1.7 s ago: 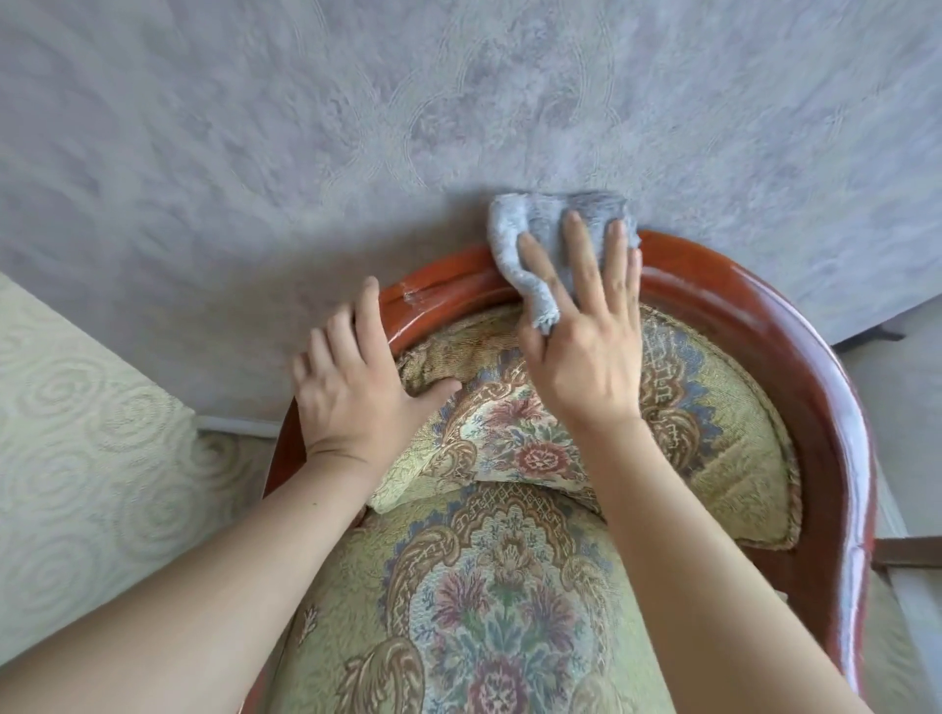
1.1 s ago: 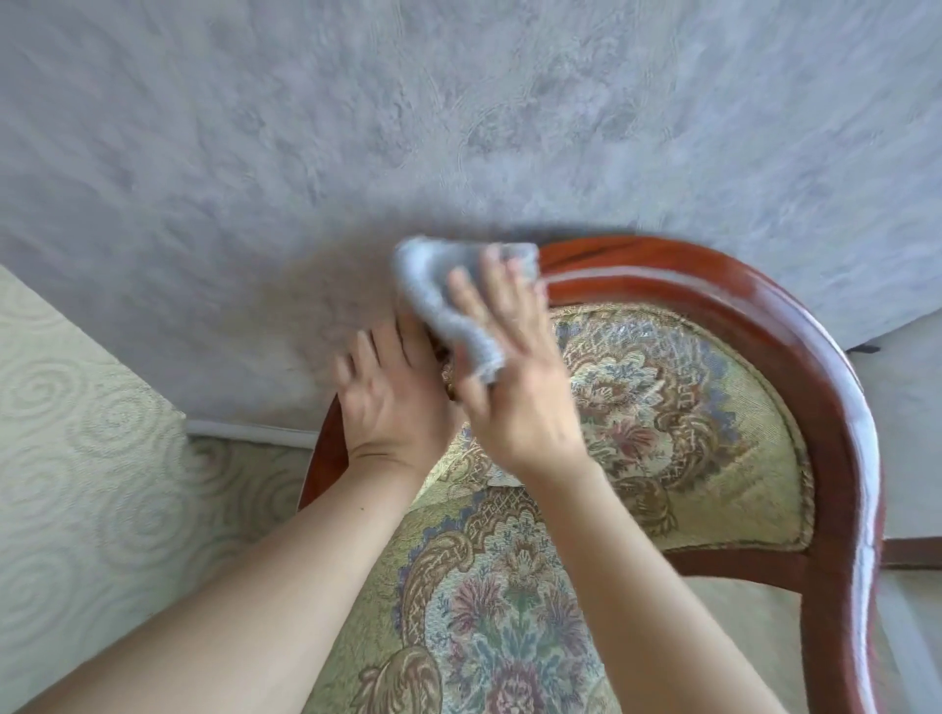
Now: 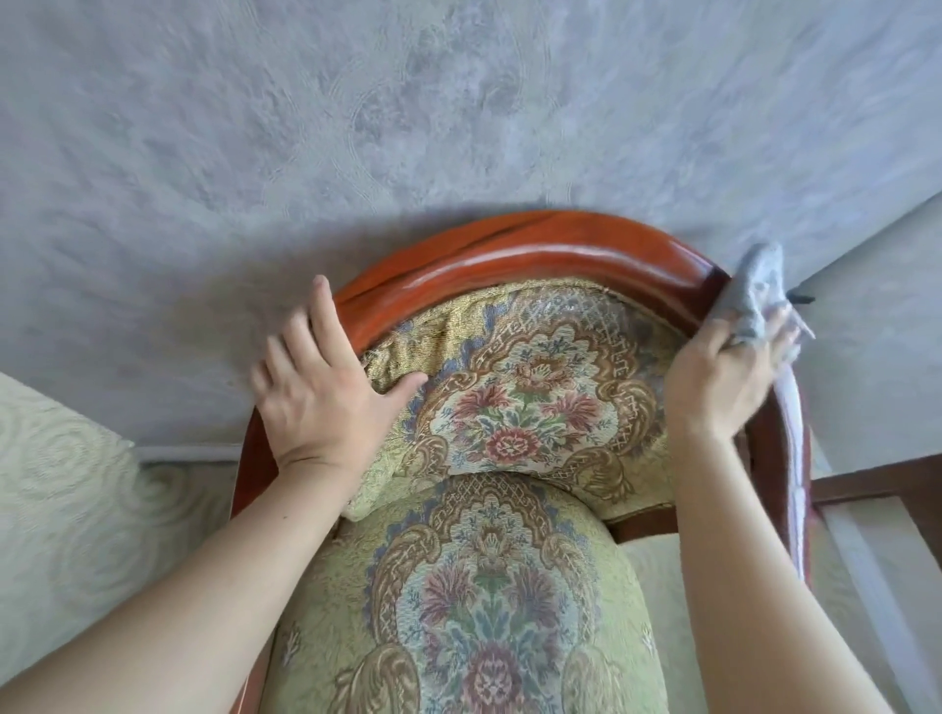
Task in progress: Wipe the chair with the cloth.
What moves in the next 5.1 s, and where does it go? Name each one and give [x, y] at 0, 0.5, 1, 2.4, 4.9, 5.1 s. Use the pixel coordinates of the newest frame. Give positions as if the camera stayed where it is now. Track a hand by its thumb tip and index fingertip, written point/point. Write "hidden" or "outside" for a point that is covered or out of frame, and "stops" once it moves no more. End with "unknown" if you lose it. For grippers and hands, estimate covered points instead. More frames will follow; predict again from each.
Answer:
gray-blue cleaning cloth: [757, 297] [484, 258] [763, 306] [558, 325] hidden [743, 309]
left hand: [420, 372]/[303, 287] [423, 368]/[305, 287] [423, 371]/[305, 290] [494, 328]/[432, 212] [496, 335]/[439, 210] [496, 336]/[440, 211]
right hand: [733, 323]/[784, 301] [486, 309]/[496, 247] [724, 325]/[774, 308] [521, 356]/[524, 309] unknown

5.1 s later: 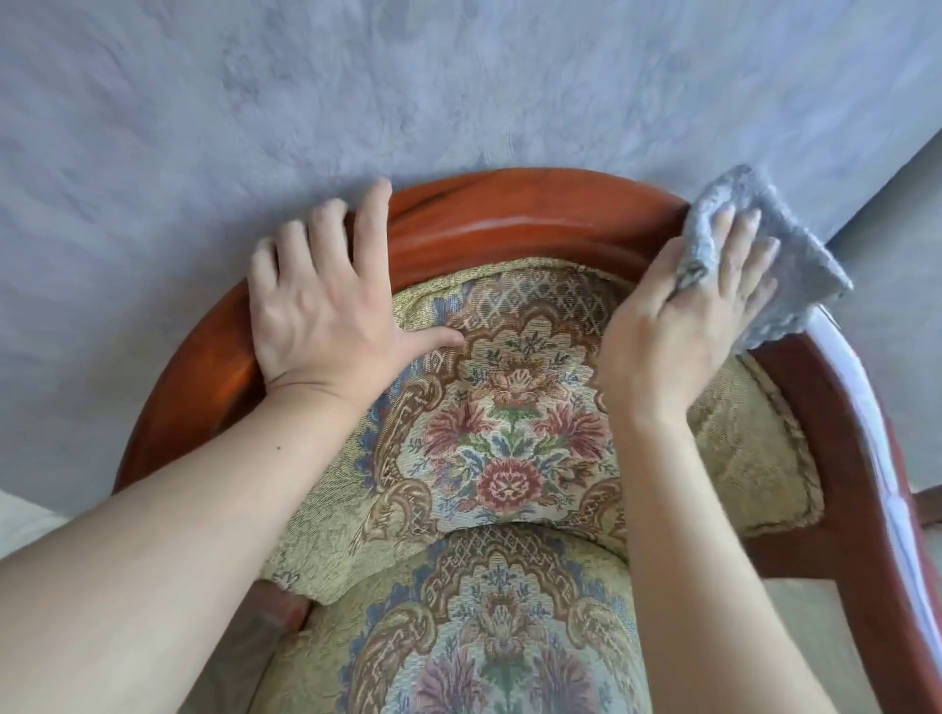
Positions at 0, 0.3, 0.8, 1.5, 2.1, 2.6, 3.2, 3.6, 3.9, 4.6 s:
gray-blue cleaning cloth: [761, 258] [538, 184] [625, 199] [500, 196] [484, 171] [289, 297] [641, 300] [539, 457] [675, 339] [652, 312]
left hand: [456, 340]/[358, 189] [448, 276]/[359, 183] [454, 306]/[359, 194] [346, 396]/[200, 276] [305, 408]/[177, 382] [300, 412]/[183, 396] [411, 391]/[240, 254] [450, 367]/[330, 219] [445, 358]/[324, 219] [440, 356]/[322, 222]
right hand: [693, 247]/[745, 213] [471, 235]/[497, 158] [557, 231]/[599, 166] [438, 242]/[443, 174] [450, 226]/[454, 157] [294, 371]/[265, 288] [581, 333]/[615, 270] [520, 483]/[511, 439] [682, 348]/[621, 334] [615, 334]/[614, 297]

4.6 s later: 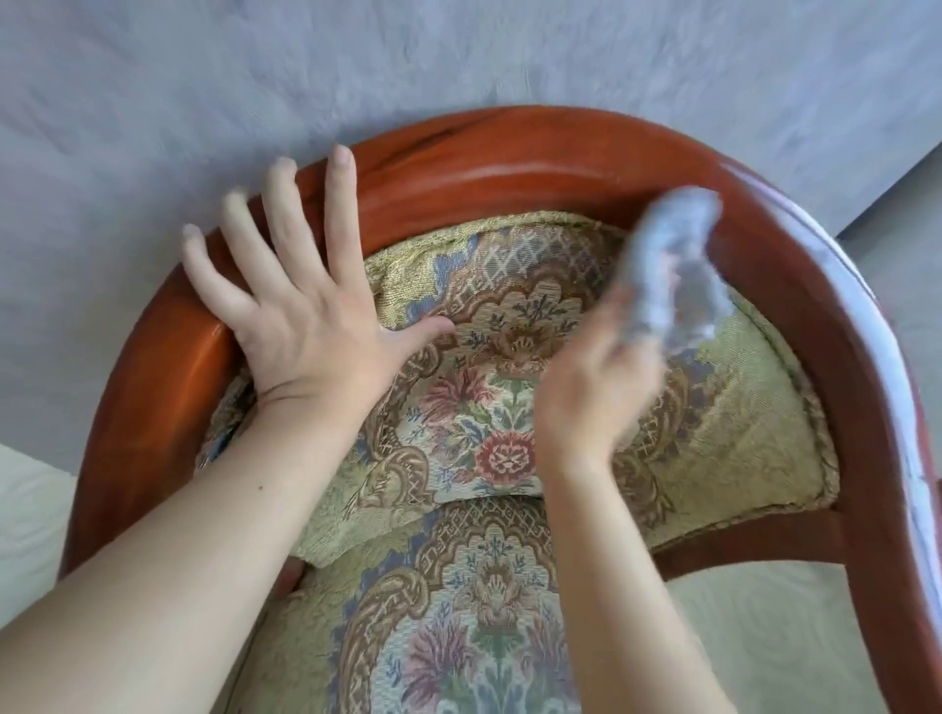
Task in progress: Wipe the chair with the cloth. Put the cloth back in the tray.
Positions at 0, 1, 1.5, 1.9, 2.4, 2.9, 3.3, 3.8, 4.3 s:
gray-blue cleaning cloth: [673, 272] [500, 339] hidden hidden hidden hidden hidden hidden hidden
right hand: [631, 294]/[630, 257] [504, 347]/[472, 392] unknown

